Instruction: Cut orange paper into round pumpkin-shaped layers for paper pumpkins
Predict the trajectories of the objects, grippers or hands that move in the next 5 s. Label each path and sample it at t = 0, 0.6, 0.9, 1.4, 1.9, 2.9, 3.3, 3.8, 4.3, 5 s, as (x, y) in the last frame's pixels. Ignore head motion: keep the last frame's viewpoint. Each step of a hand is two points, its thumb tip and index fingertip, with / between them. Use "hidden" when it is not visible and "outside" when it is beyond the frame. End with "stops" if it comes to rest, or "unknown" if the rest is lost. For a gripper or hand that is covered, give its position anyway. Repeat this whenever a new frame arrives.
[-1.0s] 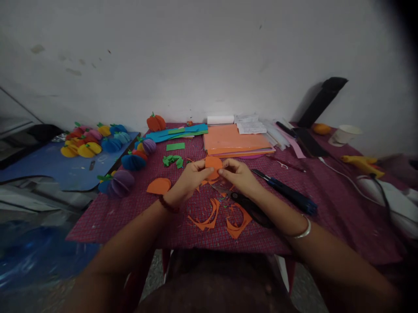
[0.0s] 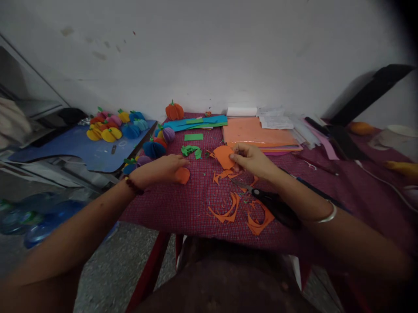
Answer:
rounded orange paper cutout: (223, 156) (270, 170) stops
black-handled scissors: (268, 201) (268, 201) (268, 201) (260, 195) (302, 197) (298, 203) (319, 213) stops
curved orange paper offcut: (227, 211) (235, 211) (230, 195) (223, 172) hidden hidden hidden hidden hidden hidden
ring-shaped orange paper offcut: (259, 220) (259, 220) (259, 220) (259, 220) (265, 219) (245, 197) stops
orange paper sheet: (259, 133) (259, 133) (259, 133) (259, 133) (259, 133) (259, 133) (259, 133) (259, 133) (259, 132) (294, 113)
left hand: (184, 175)/(193, 167) (242, 221)/(237, 209) (228, 218)/(237, 216) (218, 173)/(226, 169) (263, 212)/(271, 211) (232, 156)/(230, 156) (240, 146)/(247, 141) (251, 138)/(249, 142) (250, 141)/(248, 142) (249, 109)/(253, 109)
right hand: (229, 157)/(234, 157) (277, 169)/(278, 165) (277, 167)/(274, 161) (264, 202)/(257, 191) (306, 205)/(294, 190) (293, 195)/(285, 188) (265, 170)/(260, 169) (266, 177)/(259, 172) (268, 179)/(261, 176) (283, 157)/(275, 142)

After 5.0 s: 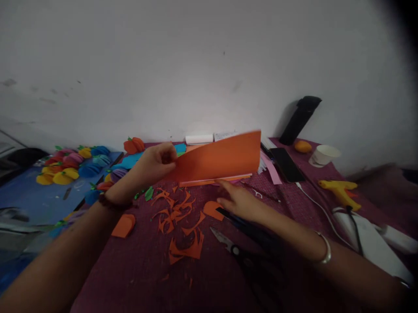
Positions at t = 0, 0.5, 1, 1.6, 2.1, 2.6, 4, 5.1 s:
black-handled scissors: (248, 263) (248, 263) (248, 263) (243, 281) (272, 248) (262, 272) stops
orange paper sheet: (219, 163) (181, 194) (192, 201) (143, 160) (164, 165) (172, 161) (196, 233) (196, 237)
orange paper sheet: (219, 159) (213, 194) (204, 197) (145, 157) (166, 162) (173, 158) (198, 227) (198, 226)
left hand: (170, 165)/(174, 164) (142, 204)/(149, 207) (148, 165)/(148, 171) (129, 147)/(129, 148) (134, 151)/(135, 151) (142, 140)/(141, 141) (179, 263)/(186, 259) (183, 262)/(185, 265)

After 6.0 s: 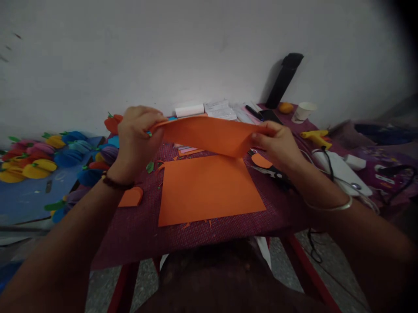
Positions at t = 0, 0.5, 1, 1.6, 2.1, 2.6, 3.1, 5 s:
orange paper sheet: (209, 189) (209, 189) (209, 189) (206, 180) (209, 200) (209, 199) (210, 199) (200, 200)
orange paper sheet: (208, 135) (204, 119) (207, 131) stops
left hand: (163, 125)/(168, 124) (172, 136)/(173, 135) (193, 186)/(198, 171) (199, 214)/(204, 203) (163, 215)/(164, 215) (166, 198)/(162, 208) (165, 198)/(159, 194) unknown
right hand: (250, 136)/(252, 136) (241, 129)/(237, 128) (230, 189)/(221, 164) (239, 196)/(233, 196) (256, 195)/(255, 196) (246, 186)/(250, 190) (244, 185)/(251, 184) (254, 192)/(249, 193)

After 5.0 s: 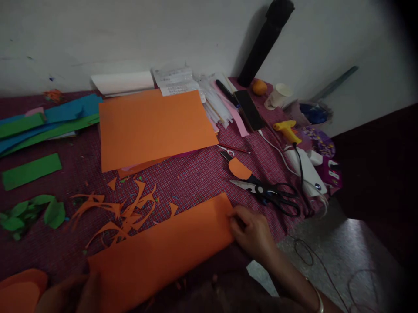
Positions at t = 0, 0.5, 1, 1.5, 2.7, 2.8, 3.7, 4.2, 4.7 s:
orange paper sheet: (165, 252) (164, 251) (172, 249) (178, 246) (182, 242) (186, 241) (182, 250) (180, 253) (181, 256)
right hand: (234, 218)/(228, 219) (233, 217)/(227, 217) (233, 217)/(227, 216) (231, 218)/(229, 215) (211, 240)/(216, 226) (212, 240)/(216, 225) (181, 277)/(171, 241) (220, 252)/(215, 221) outside/(141, 308)

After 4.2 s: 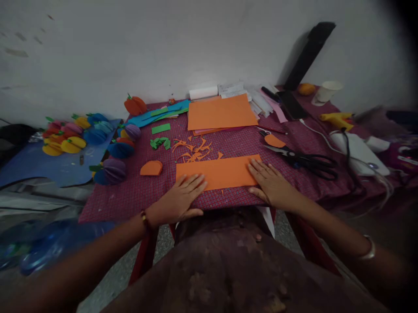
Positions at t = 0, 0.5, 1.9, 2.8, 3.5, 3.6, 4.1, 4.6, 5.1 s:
black-handled scissors: (304, 161) (304, 161) (305, 161) (307, 144) stops
blue and black utility knife: hidden hidden (289, 154) (290, 153) (297, 162) (295, 168) (306, 173) (308, 178) (303, 178)
left hand: (203, 215)/(208, 185) (191, 220)/(190, 188) (240, 174)/(240, 156) (243, 172)/(241, 155) (245, 168)/(241, 151) (243, 162)/(240, 150) (243, 169)/(241, 155) (233, 151)/(234, 155) (233, 153)/(234, 157)
right hand: (249, 187)/(248, 165) (202, 223)/(198, 190) (309, 168)/(306, 154) (287, 156)/(287, 144) (300, 170)/(295, 168) (301, 179)/(296, 171) (319, 182)/(305, 184) (320, 184)/(309, 174) (315, 183)/(305, 172)

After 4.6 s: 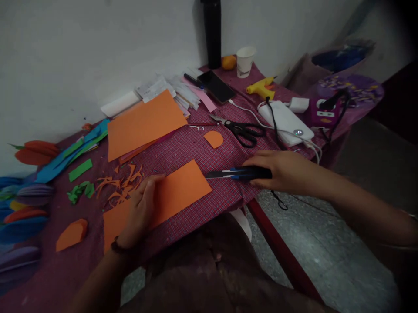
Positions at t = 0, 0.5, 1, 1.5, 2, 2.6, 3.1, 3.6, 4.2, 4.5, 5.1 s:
blue and black utility knife: (243, 174) (239, 175) (229, 179) (232, 185) (234, 192) (235, 195) (235, 197) (229, 199) (220, 203) (220, 204) (211, 204)
left hand: (152, 181)/(164, 178) (156, 181)/(166, 180) (194, 211)/(199, 183) (197, 198)/(203, 174) (198, 198)/(202, 172) (191, 189)/(200, 172) stops
right hand: (252, 180)/(241, 170) (250, 178)/(238, 169) (236, 179)/(223, 171) (240, 190)/(226, 179) (237, 200)/(227, 186) (238, 202)/(228, 186) (237, 205)/(232, 193) (231, 207)/(226, 196) (221, 210)/(215, 202) (222, 210)/(216, 202) (210, 211)/(205, 202)

